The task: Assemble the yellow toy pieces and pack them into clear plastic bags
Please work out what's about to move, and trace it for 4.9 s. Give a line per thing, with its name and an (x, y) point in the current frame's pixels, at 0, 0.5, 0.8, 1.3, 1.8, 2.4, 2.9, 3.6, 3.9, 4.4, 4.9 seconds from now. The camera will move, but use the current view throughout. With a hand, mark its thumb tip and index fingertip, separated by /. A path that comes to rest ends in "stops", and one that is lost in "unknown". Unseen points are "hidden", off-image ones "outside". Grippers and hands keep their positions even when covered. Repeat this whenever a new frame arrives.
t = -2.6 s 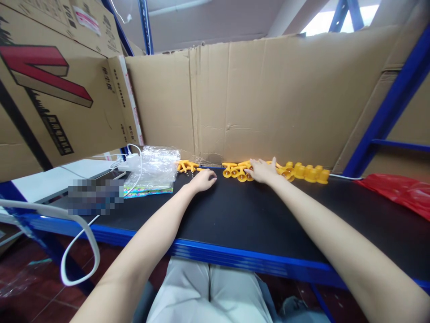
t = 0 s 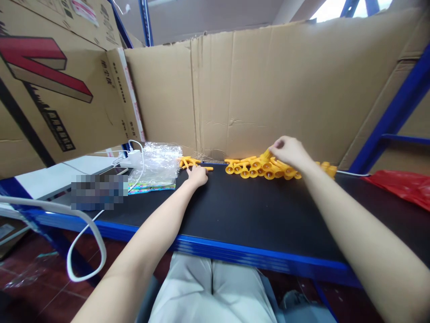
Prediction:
yellow bell-shaped plastic piece: (266, 157) (249, 183) (249, 182) (244, 181) (241, 177) (245, 175) stops
yellow T-handle with metal spiral: (206, 169) (214, 177) (213, 177) (215, 178) (221, 176) (226, 174) stops
left hand: (204, 176)/(208, 175) (215, 178)/(213, 173) (211, 178)/(209, 171) (210, 177)/(211, 176) (217, 178)/(219, 175) (221, 178)/(223, 172) (220, 175)/(221, 170) (226, 173)/(222, 171) stops
right hand: (272, 150)/(273, 150) (247, 180)/(250, 174) (245, 182)/(250, 175) (242, 185)/(240, 178) (240, 181)/(237, 174) (242, 179)/(238, 170) (246, 170)/(245, 176) (247, 174)/(245, 168) (247, 170)/(244, 174) (246, 171)/(243, 174) (248, 165)/(245, 179)

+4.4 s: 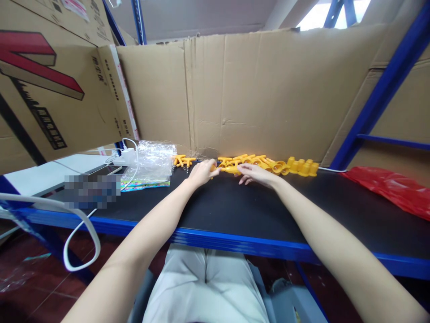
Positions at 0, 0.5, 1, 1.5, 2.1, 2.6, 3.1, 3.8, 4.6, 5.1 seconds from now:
yellow bell-shaped plastic piece: (233, 170) (235, 169) (235, 167) (254, 149) (237, 160) (231, 161) (229, 164) stops
yellow T-handle with metal spiral: (217, 169) (218, 169) (218, 167) (238, 145) (223, 159) (221, 159) (214, 161) stops
yellow bell-shaped plastic piece: (292, 165) (292, 165) (292, 165) (292, 165) (292, 165) (292, 165) (292, 165) (294, 172) (246, 178) (240, 176)
left hand: (220, 169)/(217, 167) (221, 169)/(218, 167) (222, 168)/(218, 166) (215, 161)/(210, 154) (215, 163)/(211, 161) (215, 164)/(212, 163) (215, 166)/(212, 167) (209, 172)/(212, 169) (218, 168)/(222, 165) (215, 162)/(215, 158)
right hand: (238, 167)/(235, 171) (240, 162)/(237, 175) (239, 162)/(237, 172) (249, 150)/(255, 149) (236, 163)/(241, 159) (233, 159)/(241, 157) unknown

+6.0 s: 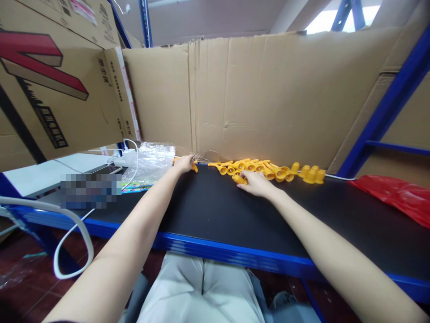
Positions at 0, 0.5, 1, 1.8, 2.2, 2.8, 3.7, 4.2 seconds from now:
yellow bell-shaped plastic piece: (239, 179) (238, 180) (238, 180) (236, 180) (238, 179) (233, 181) (232, 178) (231, 174)
yellow T-handle with metal spiral: (193, 165) (196, 167) (197, 163) (212, 181) (213, 180) (217, 180) (215, 175) (215, 173)
left hand: (194, 163)/(193, 161) (196, 168)/(196, 161) (203, 158)/(201, 158) (216, 183)/(212, 183) (216, 182)/(213, 183) (219, 183)/(220, 180) (214, 177)/(213, 173) (215, 176)/(213, 171)
right hand: (239, 185)/(242, 181) (238, 186)/(241, 182) (239, 185)/(239, 180) (238, 184)/(237, 179) (240, 183)/(239, 179) (235, 184)/(233, 179) (235, 185)/(233, 173) (236, 175)/(235, 174)

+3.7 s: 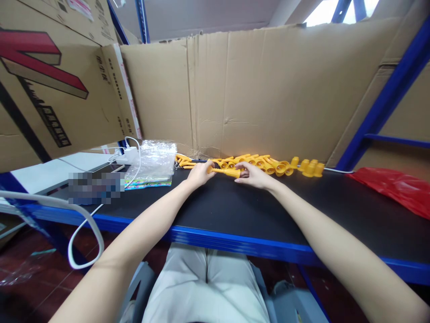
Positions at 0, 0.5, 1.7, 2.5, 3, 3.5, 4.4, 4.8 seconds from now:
left hand: (215, 172)/(215, 169) (216, 172)/(215, 167) (218, 168)/(217, 169) (215, 163)/(214, 168) (214, 162)/(213, 167) stops
right hand: (236, 180)/(234, 168) (237, 170)/(236, 169) (239, 165)/(238, 174) (237, 170)/(236, 173) (236, 166)/(232, 173) (232, 176)/(228, 170) stops

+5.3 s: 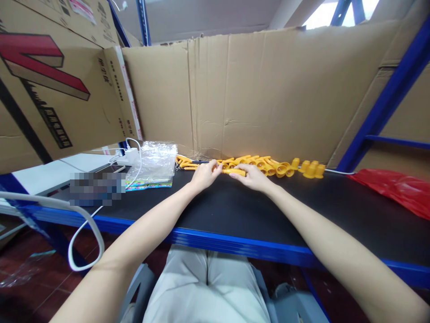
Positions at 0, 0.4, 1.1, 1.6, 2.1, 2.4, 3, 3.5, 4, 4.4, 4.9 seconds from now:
yellow bell-shaped plastic piece: (238, 172) (238, 172) (250, 155) (230, 161) (216, 166) stops
yellow T-handle with metal spiral: (223, 170) (223, 172) (235, 150) (222, 155) (211, 161) (210, 161) hidden hidden (215, 160) stops
yellow bell-shaped plastic piece: (305, 168) (305, 168) (305, 168) (305, 168) (305, 168) (305, 168) hidden hidden (301, 179) (259, 183) (230, 180)
yellow T-handle with metal spiral: hidden hidden hidden hidden hidden hidden hidden (185, 159) (188, 161) (195, 163) (197, 159)
left hand: (222, 166)/(218, 170) (221, 167)/(219, 169) (206, 155)/(202, 148) (207, 159)/(205, 154) (208, 161)/(207, 158) (209, 161)/(208, 159) (213, 164)/(213, 165) (213, 164)/(212, 167) (188, 165)/(191, 161) (193, 171)/(199, 167) (198, 167)/(200, 162)
right hand: (232, 174)/(232, 174) (231, 174)/(232, 177) (247, 154)/(246, 156) (228, 162)/(229, 160) (223, 166)/(224, 167) (218, 160)/(224, 162) (290, 156)/(291, 152) (302, 166)/(299, 165) (300, 171)/(301, 171) (261, 185)/(261, 182) (226, 187)/(230, 185)

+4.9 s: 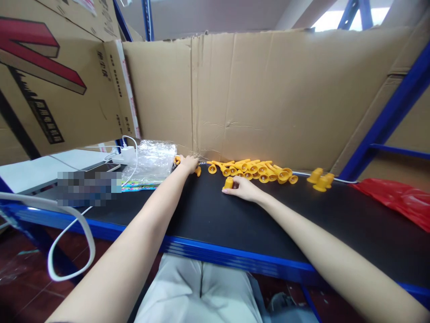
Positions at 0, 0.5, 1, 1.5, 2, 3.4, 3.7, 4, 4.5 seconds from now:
yellow bell-shaped plastic piece: (229, 185) (231, 185) (238, 182) (240, 180) (240, 178) (245, 175) (240, 177) (237, 178) (237, 181)
yellow T-handle with metal spiral: (196, 161) (200, 163) (207, 166) (214, 173) (217, 176) stops
right hand: (224, 191)/(229, 190) (233, 187)/(228, 184) (239, 185)/(239, 181) (240, 184)/(241, 179) (240, 182)/(240, 178) (245, 179)/(243, 173) (240, 179)/(234, 173) (237, 180)/(230, 171) (236, 184)/(230, 175)

